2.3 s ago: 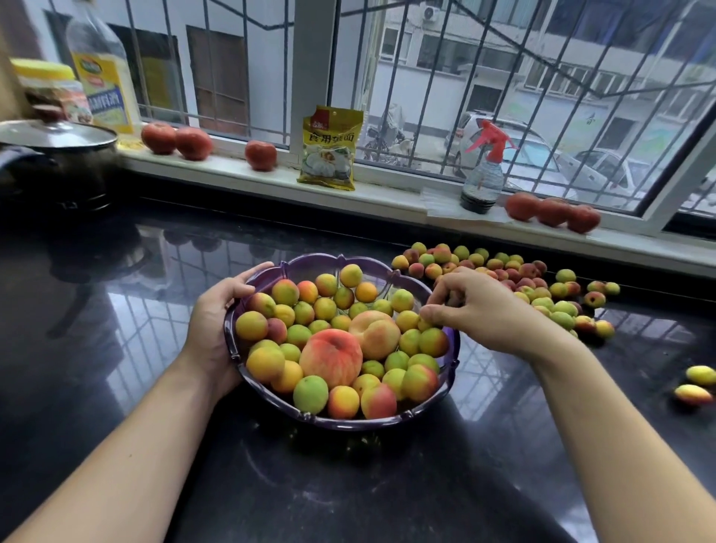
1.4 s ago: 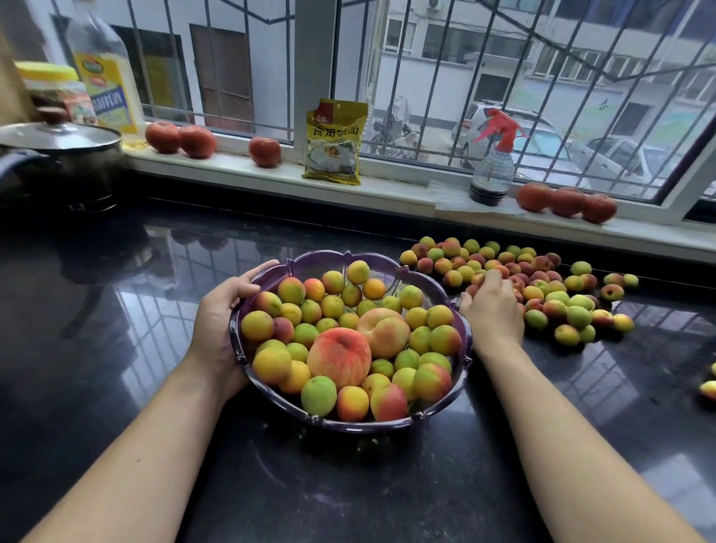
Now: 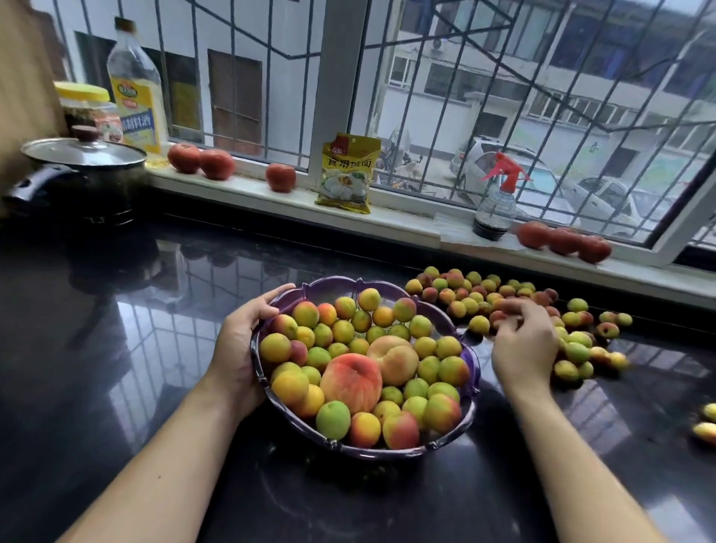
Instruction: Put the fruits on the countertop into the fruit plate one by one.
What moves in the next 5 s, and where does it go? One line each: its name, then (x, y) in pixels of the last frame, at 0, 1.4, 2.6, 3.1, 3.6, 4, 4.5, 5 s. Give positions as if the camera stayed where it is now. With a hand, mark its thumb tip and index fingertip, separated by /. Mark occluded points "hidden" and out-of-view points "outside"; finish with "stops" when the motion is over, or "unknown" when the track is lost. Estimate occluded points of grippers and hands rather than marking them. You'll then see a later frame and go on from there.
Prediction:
small yellow apricot: (479, 325) (354, 335) (356, 345) stops
red-yellow apricot: hidden hidden hidden (404, 268) (335, 328) (333, 344) stops
right hand: (511, 320)/(500, 307) (358, 339)/(333, 321) (448, 311)/(462, 298) (403, 274)/(389, 253) (330, 333)/(319, 317) (330, 345)/(320, 331) (353, 305)/(346, 300) (416, 302)/(419, 280)

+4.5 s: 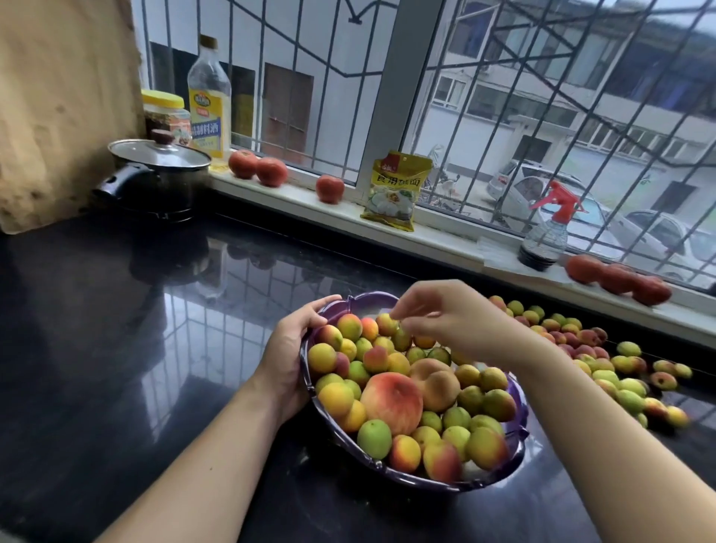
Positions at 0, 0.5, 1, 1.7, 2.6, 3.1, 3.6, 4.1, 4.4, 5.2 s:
yellow apricot with dark red side: hidden hidden (481, 280) (408, 349) stops
green apricot: hidden hidden hidden hidden hidden (458, 307) (425, 343) stops
right hand: (400, 324)/(393, 319) (455, 327)/(460, 305) (479, 283)/(471, 269) (412, 342)/(390, 340) (503, 338)/(514, 334) (450, 318)/(439, 301) (427, 340)/(420, 337) (515, 315)/(511, 307) (485, 327)/(497, 324) (440, 405)/(421, 384)

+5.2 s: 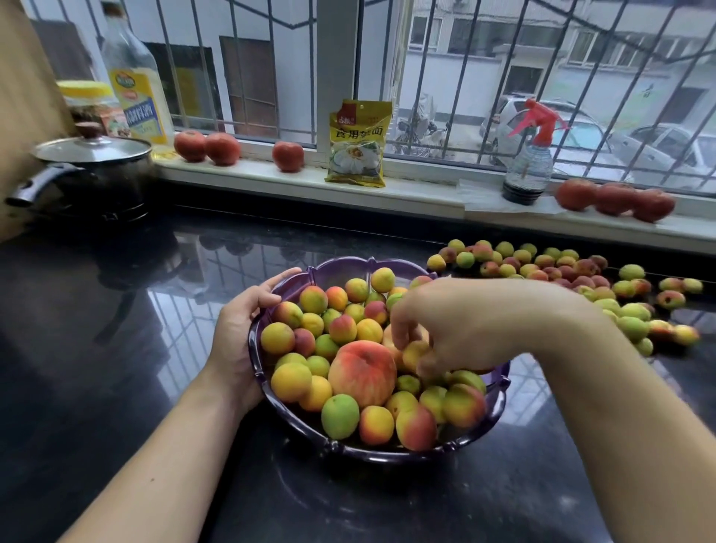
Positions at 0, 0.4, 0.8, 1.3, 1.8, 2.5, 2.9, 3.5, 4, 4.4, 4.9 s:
golden yellow apricot: (416, 356) (414, 374) stops
yellow apricot: hidden hidden (562, 324) (562, 324) (559, 323) (424, 300) (422, 310) (427, 312) stops
green and red apricot: hidden hidden hidden hidden hidden hidden hidden hidden hidden (553, 313) (478, 282)
right hand: (411, 368)/(391, 348) (413, 368)/(414, 362) (548, 244)/(535, 242) (551, 324)/(559, 301) (559, 326)/(551, 302) (420, 298)/(414, 275) (415, 305)/(413, 288) (577, 334)/(575, 316) (573, 340)/(575, 330) (546, 309)/(544, 290) (471, 292)/(469, 260)

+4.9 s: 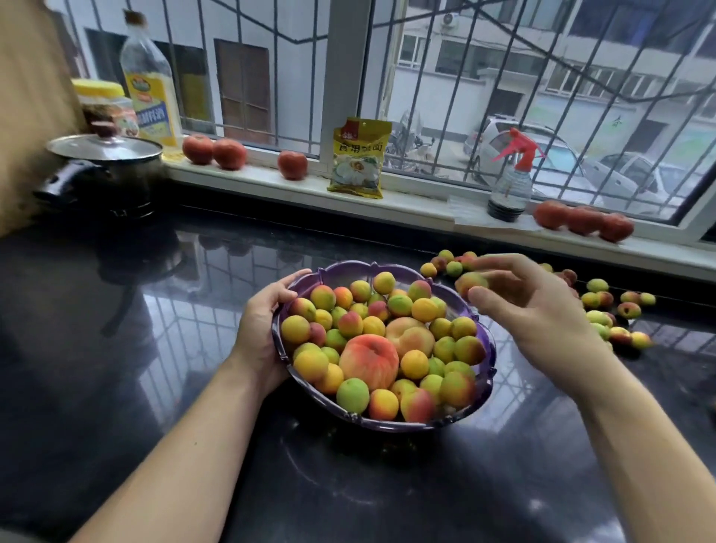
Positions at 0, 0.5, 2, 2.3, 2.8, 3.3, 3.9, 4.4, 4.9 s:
green and red apricot: (471, 286) (334, 336) stops
blushed yellow-green apricot: hidden hidden hidden hidden (555, 338) (548, 316) (344, 340) (338, 348) (336, 349)
right hand: (467, 292)/(466, 266) (321, 325)/(325, 319) (551, 356)/(563, 334) (550, 356)/(559, 331) (560, 348)/(572, 343) (543, 319)/(551, 303) (339, 344)/(319, 328) (328, 348)/(305, 329) (475, 331)/(482, 317)

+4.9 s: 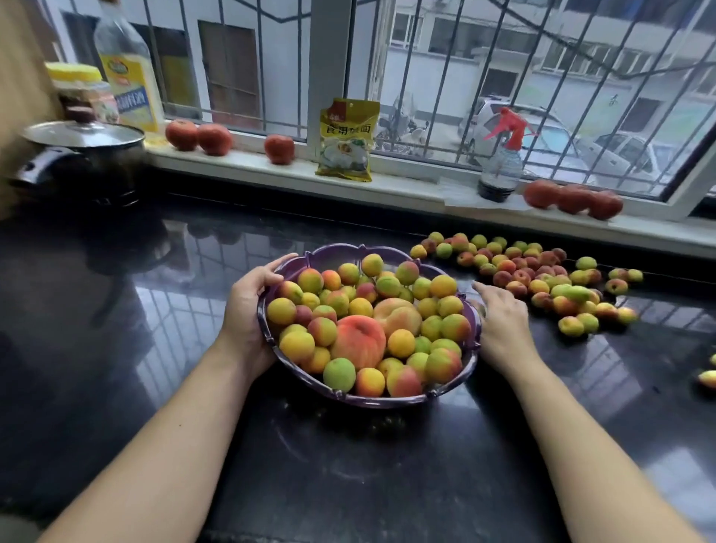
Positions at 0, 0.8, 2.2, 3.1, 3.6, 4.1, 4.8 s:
green apricot with faint blush: hidden (503, 277) (378, 307) stops
yellow-green apricot: hidden hidden hidden (507, 295) (395, 276) (354, 304) (352, 302)
right hand: (463, 311)/(470, 298) (492, 274)/(497, 262) (501, 240)/(490, 234) (512, 290)/(517, 287) (395, 286)/(374, 259) (348, 305)/(336, 290) (353, 304)/(346, 277)

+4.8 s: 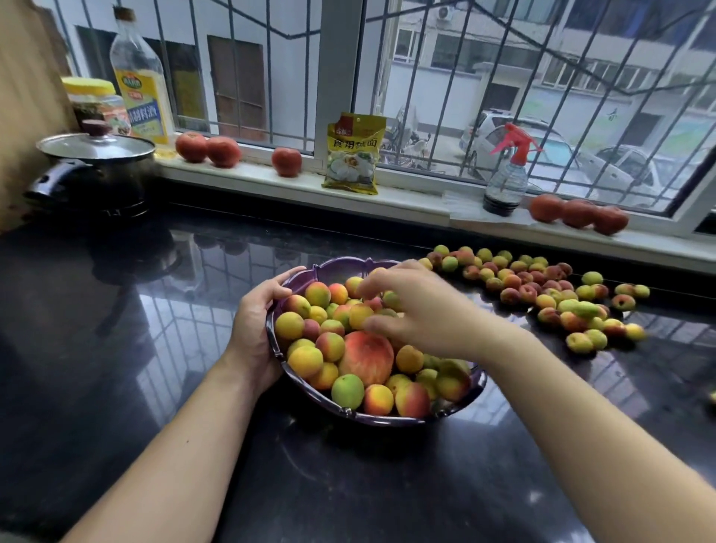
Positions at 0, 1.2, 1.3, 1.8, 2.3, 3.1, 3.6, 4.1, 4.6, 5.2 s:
olive and red apricot: hidden hidden hidden (380, 297) (349, 326) stops
dark red apricot: hidden hidden hidden hidden hidden hidden hidden (486, 256) (335, 280) (328, 308)
right hand: (362, 319)/(355, 292) (505, 296)/(516, 290) (504, 299)/(513, 294) (383, 310)/(357, 282) (345, 338)/(325, 313) (459, 294)/(455, 274) (412, 277)/(411, 260) (475, 267)/(478, 243) (327, 285)/(322, 272) (358, 239)/(362, 243)

